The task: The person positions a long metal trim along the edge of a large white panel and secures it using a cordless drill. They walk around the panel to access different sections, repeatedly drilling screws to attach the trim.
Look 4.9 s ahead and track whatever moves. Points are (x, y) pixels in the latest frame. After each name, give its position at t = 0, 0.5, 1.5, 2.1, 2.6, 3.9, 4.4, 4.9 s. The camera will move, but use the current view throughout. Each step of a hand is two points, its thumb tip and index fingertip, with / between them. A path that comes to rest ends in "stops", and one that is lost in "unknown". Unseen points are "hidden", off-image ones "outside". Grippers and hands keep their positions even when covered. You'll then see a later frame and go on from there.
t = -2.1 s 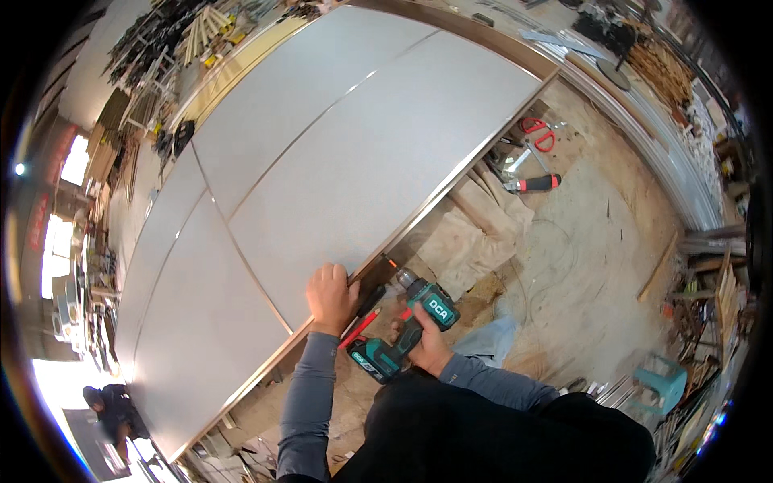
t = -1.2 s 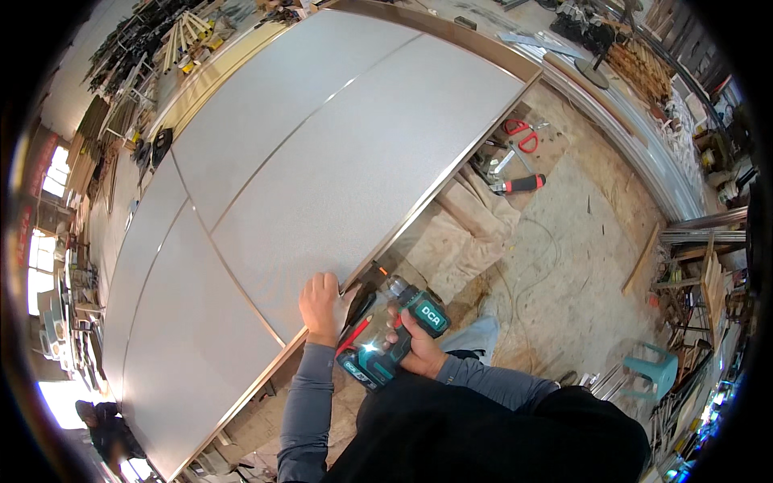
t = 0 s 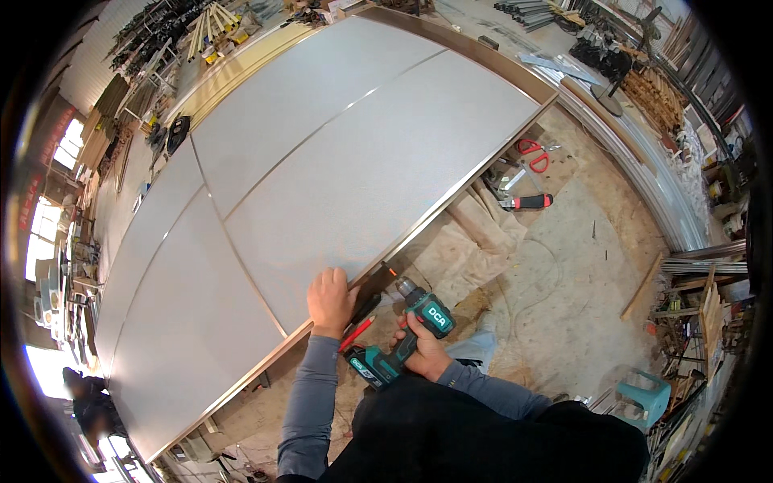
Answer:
teal DCA cordless drill: (409, 332) (411, 332) (411, 334) (416, 331) (419, 329) (424, 326) stops
right hand: (413, 314)/(403, 315) (412, 314)/(402, 313) (412, 317)/(400, 321) (414, 312)/(403, 311) (418, 311)/(407, 313) (428, 307)/(408, 308) stops

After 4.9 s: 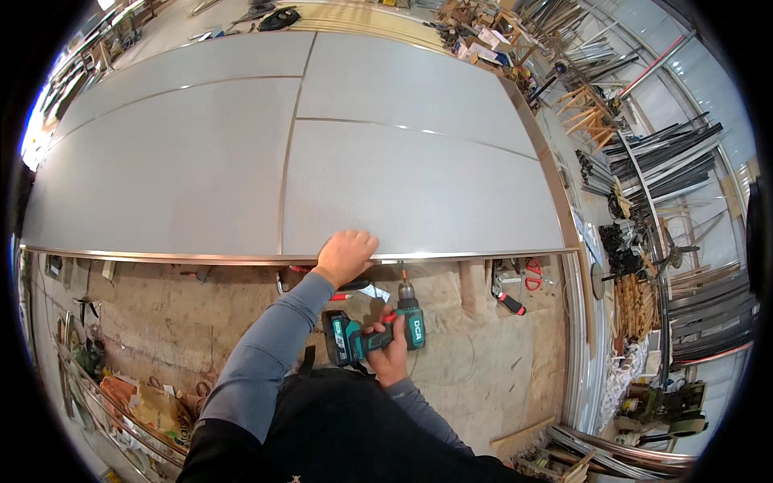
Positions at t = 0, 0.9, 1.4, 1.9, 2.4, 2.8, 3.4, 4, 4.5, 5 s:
teal DCA cordless drill: (390, 331) (374, 378) (374, 405) (356, 409) (265, 386) (218, 376) (231, 338) (246, 358) (222, 345) (214, 357)
small metal screw: hidden hidden hidden hidden (223, 318) (201, 301) hidden hidden hidden (210, 266)
left hand: (372, 263)/(368, 248) (248, 329)/(252, 328) (246, 258)/(238, 266) (236, 309)/(238, 314) (220, 305)/(230, 309) (201, 292)/(210, 297) (194, 287)/(207, 294) (207, 287)/(210, 295) (207, 272)/(217, 282) (211, 260)/(214, 270)
right hand: (404, 319)/(391, 309) (395, 366)/(381, 360) (391, 403)/(384, 391) (361, 400)/(361, 385) (248, 385)/(254, 375) (202, 375)/(214, 366) (218, 352)/(241, 338) (210, 355)/(230, 348) (205, 360)/(232, 352) (197, 361)/(217, 344)

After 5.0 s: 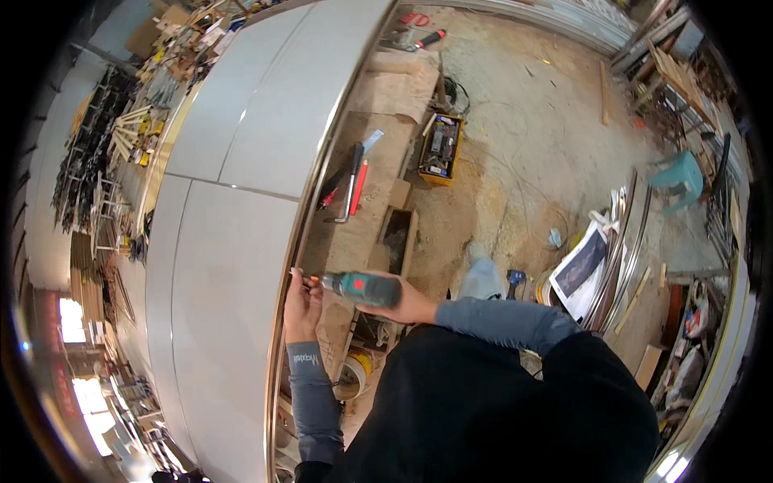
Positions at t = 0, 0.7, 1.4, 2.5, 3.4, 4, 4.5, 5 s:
teal DCA cordless drill: (366, 290) (360, 295) (360, 300) (345, 343) (348, 344) (345, 320) (341, 342) (363, 345)
small metal screw: (297, 274) (307, 246) (304, 253) (291, 295) (296, 296) hidden hidden hidden
left hand: (292, 271)/(302, 272) (304, 246)/(309, 244) (302, 253)/(307, 252) (285, 318)/(272, 296) (284, 322)/(278, 300) stops
right hand: (363, 309)/(356, 281) (344, 290)/(347, 295) (342, 294)/(345, 301) (330, 338)/(333, 344) (340, 336)/(338, 340) (324, 322)/(320, 330) (325, 333)/(320, 337) (357, 334)/(353, 334)

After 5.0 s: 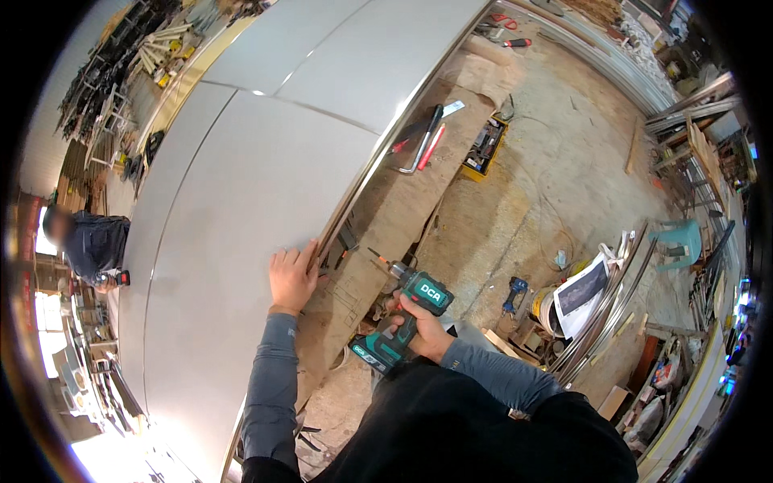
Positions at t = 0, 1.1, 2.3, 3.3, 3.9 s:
teal DCA cordless drill: (408, 310) (441, 307) (392, 330) (367, 304) (376, 303)
small metal screw: hidden hidden (322, 264) (311, 243) (325, 235)
left hand: (316, 265)/(316, 242) (391, 242)/(398, 242) (315, 260)/(325, 261) (303, 235)/(314, 234) (299, 267)/(295, 242)
right hand: (405, 297)/(397, 296) (426, 303)/(416, 304) (377, 322)/(373, 324) (351, 294)/(349, 301) (360, 297)/(360, 305)

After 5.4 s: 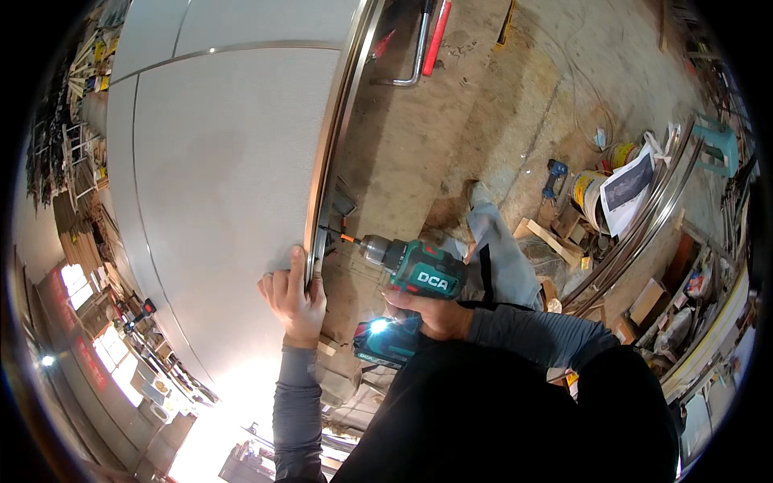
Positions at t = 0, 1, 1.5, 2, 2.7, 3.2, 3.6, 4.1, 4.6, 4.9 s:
teal DCA cordless drill: (413, 290) (408, 283) (408, 282) (408, 283) (409, 282) (409, 281) (407, 281) (411, 278) (458, 312) (434, 368)
left hand: (313, 270)/(297, 246) (310, 268)/(293, 242) (311, 267)/(293, 244) (324, 261)/(295, 243) (322, 265)/(295, 245) (322, 264)/(298, 243) (320, 264)/(295, 243) (317, 260)/(298, 242) (295, 272)/(271, 262) (345, 355)/(343, 344)
right hand: (391, 298)/(390, 298) (390, 283)/(391, 291) (390, 281)/(390, 289) (390, 279)/(390, 288) (392, 280)/(390, 284) (392, 280)/(392, 284) (391, 279)/(386, 281) (393, 275)/(382, 275) (445, 306)/(433, 304) (422, 369)/(414, 362)

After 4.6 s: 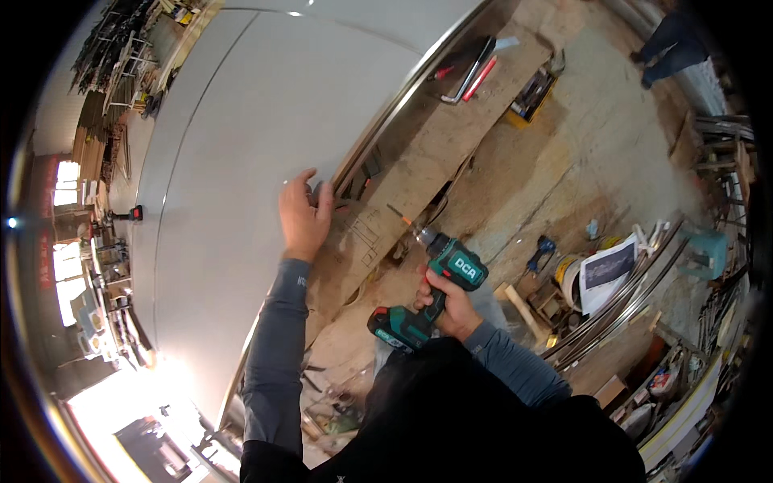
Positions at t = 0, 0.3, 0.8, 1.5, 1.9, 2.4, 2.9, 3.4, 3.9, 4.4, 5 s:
teal DCA cordless drill: (440, 286) (399, 344) (322, 409) (300, 414) (297, 421) (279, 406) stops
small metal screw: hidden (325, 305) (279, 387) (257, 388) (262, 384) (250, 365) (242, 379) (240, 375) (244, 370) (248, 370) hidden
left hand: (324, 189)/(309, 174) (315, 309)/(318, 297) (270, 388)/(272, 381) (250, 386)/(253, 385) (255, 380)/(259, 379) (245, 365)/(251, 359) (243, 382)/(228, 378) (239, 372)/(229, 374) stops
right hand: (431, 276)/(420, 274) (388, 340)/(381, 334) (319, 416)/(320, 410) (294, 417)/(294, 413) (289, 420)/(291, 417) (271, 403)/(270, 401) (264, 405)/(265, 406) stops

